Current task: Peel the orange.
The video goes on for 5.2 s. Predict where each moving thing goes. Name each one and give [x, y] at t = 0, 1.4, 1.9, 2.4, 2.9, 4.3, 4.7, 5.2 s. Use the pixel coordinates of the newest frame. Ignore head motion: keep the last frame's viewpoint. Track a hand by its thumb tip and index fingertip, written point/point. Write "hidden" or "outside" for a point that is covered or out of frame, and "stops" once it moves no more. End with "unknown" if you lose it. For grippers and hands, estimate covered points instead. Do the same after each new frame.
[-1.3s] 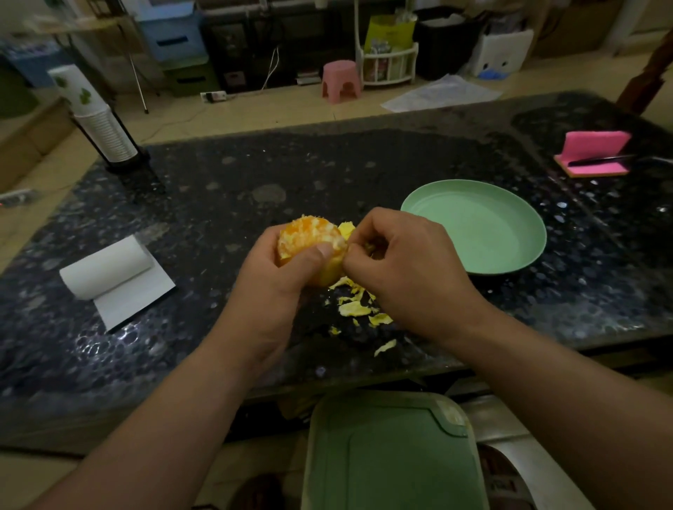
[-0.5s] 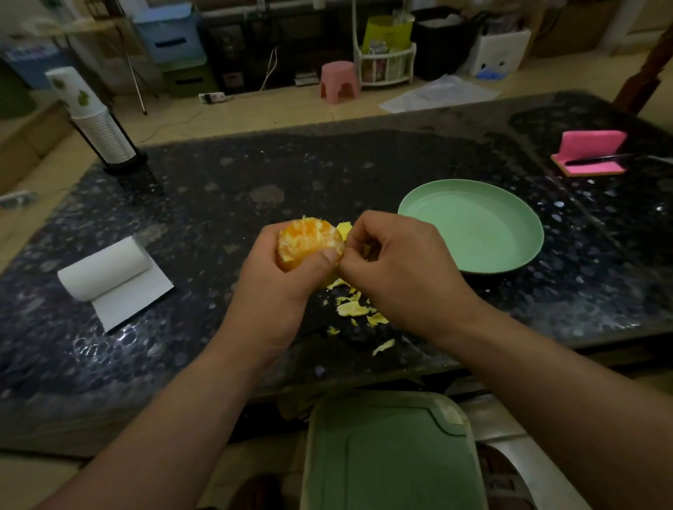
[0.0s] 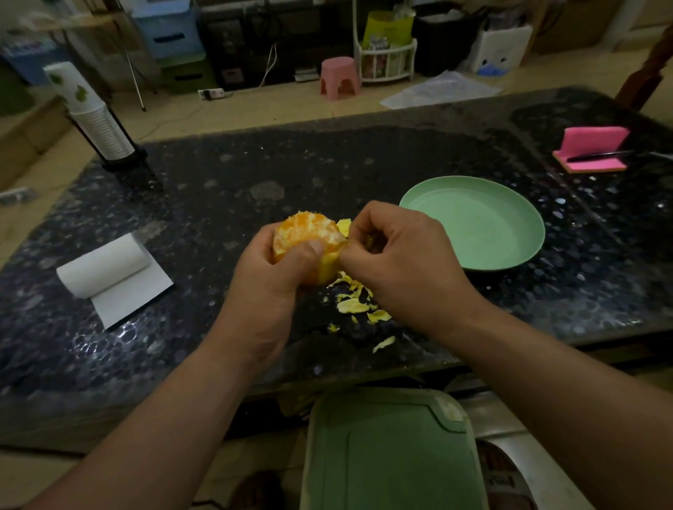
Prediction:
partly peeled orange: [309, 247] [314, 253] [316, 258] [317, 268] [313, 276] [315, 279] [321, 272] [315, 270]
left hand: [317, 247]/[315, 232] [309, 243]/[331, 233] [308, 239]/[333, 238] [314, 248]/[338, 254] [307, 263]/[333, 260] [325, 262]/[329, 265] [320, 265]/[331, 254] [324, 266]/[322, 253]
right hand: [347, 250]/[354, 255] [371, 250]/[361, 256] [352, 249]/[348, 245] [357, 254]/[366, 259] [353, 261]/[354, 269] [348, 268]/[359, 273] [361, 251]/[361, 257] [345, 270]/[347, 270]

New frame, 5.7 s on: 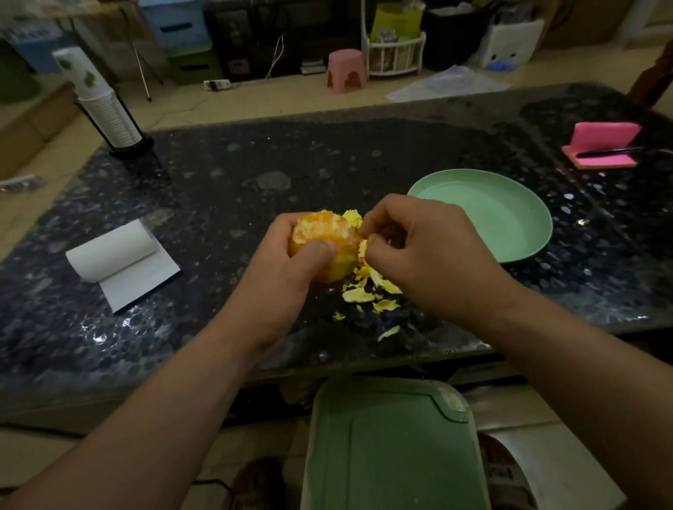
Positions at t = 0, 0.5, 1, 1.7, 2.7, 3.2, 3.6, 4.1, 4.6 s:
partly peeled orange: [325, 246] [317, 248] [316, 238] [320, 231] [315, 228] [317, 232] [320, 233] [313, 237] [311, 242]
left hand: [335, 245]/[328, 224] [314, 234]/[327, 229] [324, 224]/[311, 217] [339, 231]/[318, 206] [347, 228]/[316, 204] [336, 220]/[328, 216] [345, 221]/[324, 207] [320, 215]/[322, 217] [319, 220]/[315, 217]
right hand: [371, 238]/[365, 238] [374, 244]/[369, 241] [350, 239]/[358, 246] [351, 244]/[356, 256] [350, 234]/[354, 248] [354, 236]/[354, 247] [350, 239]/[356, 251] [354, 224]/[354, 233] [363, 231]/[349, 225]

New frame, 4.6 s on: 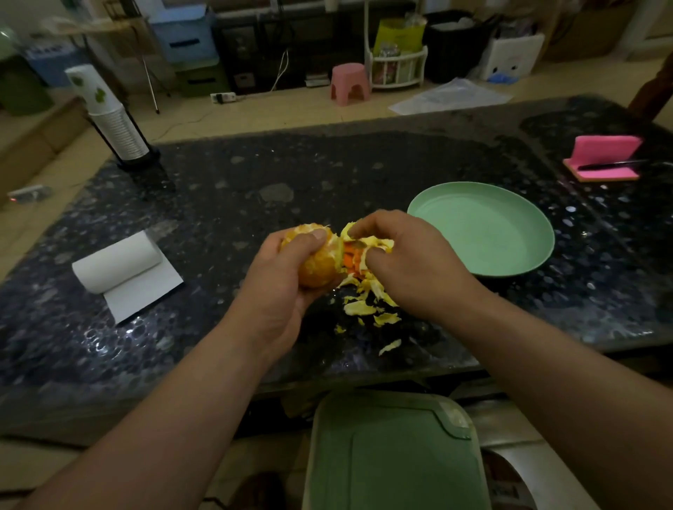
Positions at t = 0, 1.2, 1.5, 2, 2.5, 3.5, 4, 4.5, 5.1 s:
partly peeled orange: [312, 256] [319, 251] [319, 258] [311, 260] [289, 252] [308, 251] [305, 243] stops
left hand: [321, 234]/[317, 231] [341, 241]/[320, 219] [326, 246]/[327, 234] [310, 241]/[328, 235] [270, 226]/[324, 231] [299, 230]/[319, 228] [318, 229]/[306, 219] [337, 240]/[308, 216] [301, 218]/[307, 221]
right hand: [365, 245]/[350, 239] [356, 259]/[358, 266] [361, 265]/[361, 271] [368, 262]/[368, 262] [374, 254]/[379, 252] [356, 253]/[359, 244] [330, 255]/[344, 260] [340, 252]/[356, 266] [354, 238]/[345, 249]

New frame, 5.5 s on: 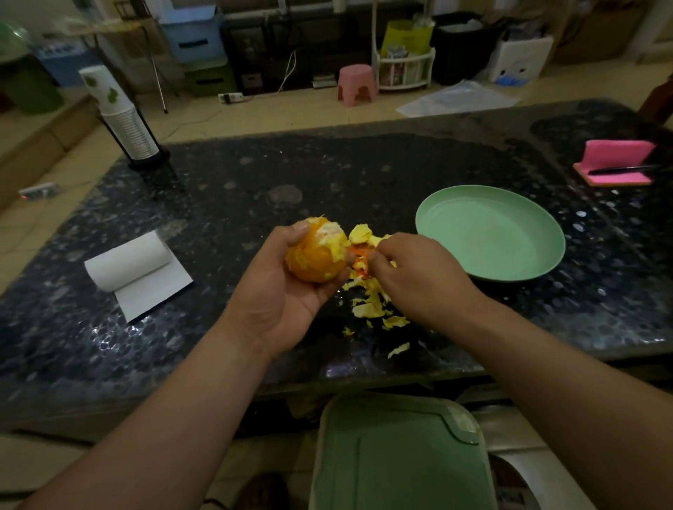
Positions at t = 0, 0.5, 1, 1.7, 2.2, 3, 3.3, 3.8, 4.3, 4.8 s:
partly peeled orange: [317, 250] [319, 244] [323, 264] [319, 258] [324, 265] [318, 260] [313, 254] [327, 252] [331, 252] [333, 254]
left hand: [312, 228]/[324, 225] [318, 236]/[328, 216] [333, 267]/[337, 232] [322, 257]/[332, 223] [334, 272]/[338, 225] [307, 254]/[336, 218] [310, 243]/[337, 216] [322, 242]/[331, 229] [343, 252]/[334, 222] [334, 245]/[338, 234]
right hand: [375, 254]/[381, 276] [361, 242]/[355, 239] [359, 256]/[357, 257] [364, 252]/[359, 253] [361, 262]/[364, 265] [368, 250]/[370, 256] [374, 253]/[374, 256] [370, 239]/[367, 237] [363, 247]/[362, 251] [372, 250]/[367, 238]

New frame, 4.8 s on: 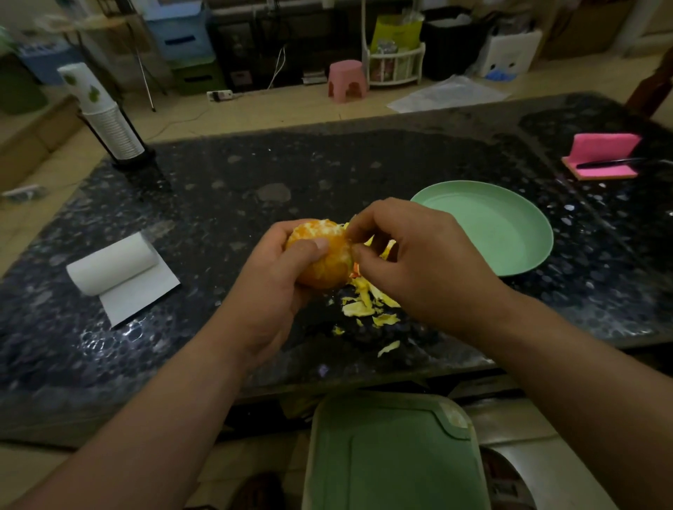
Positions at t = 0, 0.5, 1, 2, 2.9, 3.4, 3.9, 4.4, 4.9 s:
partly peeled orange: [320, 254] [315, 266] [313, 270] [313, 260] [317, 260] [324, 260] [318, 255] [317, 256] [319, 262]
left hand: [319, 245]/[324, 233] [323, 245]/[325, 244] [325, 250]/[327, 249] [310, 246]/[323, 240] [323, 249]/[325, 238] [340, 262]/[328, 231] [311, 248]/[325, 232] [323, 257]/[325, 226] [329, 264]/[331, 232]
right hand: [358, 249]/[353, 237] [350, 260]/[352, 261] [345, 263]/[353, 266] [346, 252]/[343, 241] [365, 250]/[361, 246] [359, 260]/[358, 264] [377, 246]/[375, 242] [350, 246]/[357, 254] [354, 260]/[359, 265]

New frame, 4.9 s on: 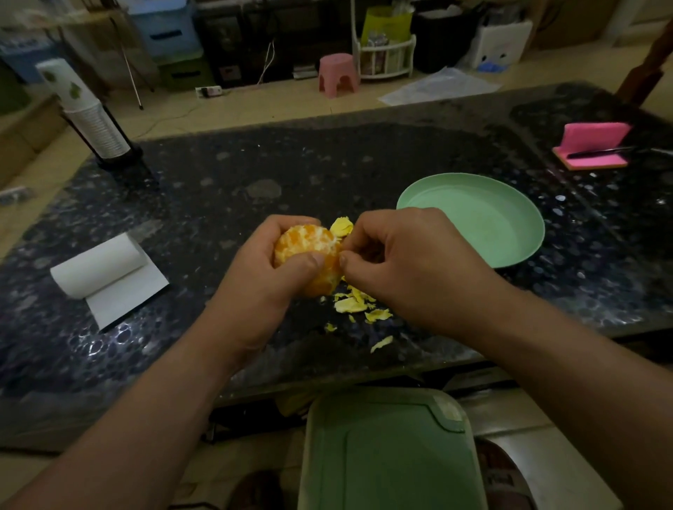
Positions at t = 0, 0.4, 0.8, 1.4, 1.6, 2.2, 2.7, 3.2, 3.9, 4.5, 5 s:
partly peeled orange: [308, 259] [310, 255] [311, 266] [305, 249] [304, 251] [306, 251] [304, 246] [305, 245] [308, 249] [310, 249] [313, 253]
left hand: [318, 260]/[320, 228] [303, 247]/[318, 231] [305, 254]/[324, 243] [301, 231]/[304, 228] [318, 241]/[302, 226] [312, 239]/[304, 229] [325, 241]/[305, 217] [302, 229]/[306, 223] [328, 246]/[314, 225] [305, 240]/[325, 230] [308, 246]/[325, 233]
right hand: [343, 256]/[348, 261] [352, 250]/[345, 243] [348, 260]/[344, 257] [343, 239]/[351, 245] [330, 252]/[342, 256] [349, 253]/[348, 262] [344, 250]/[345, 261] [351, 245]/[348, 255] [351, 245]/[353, 261] [366, 234]/[360, 239] [363, 238]/[360, 234]

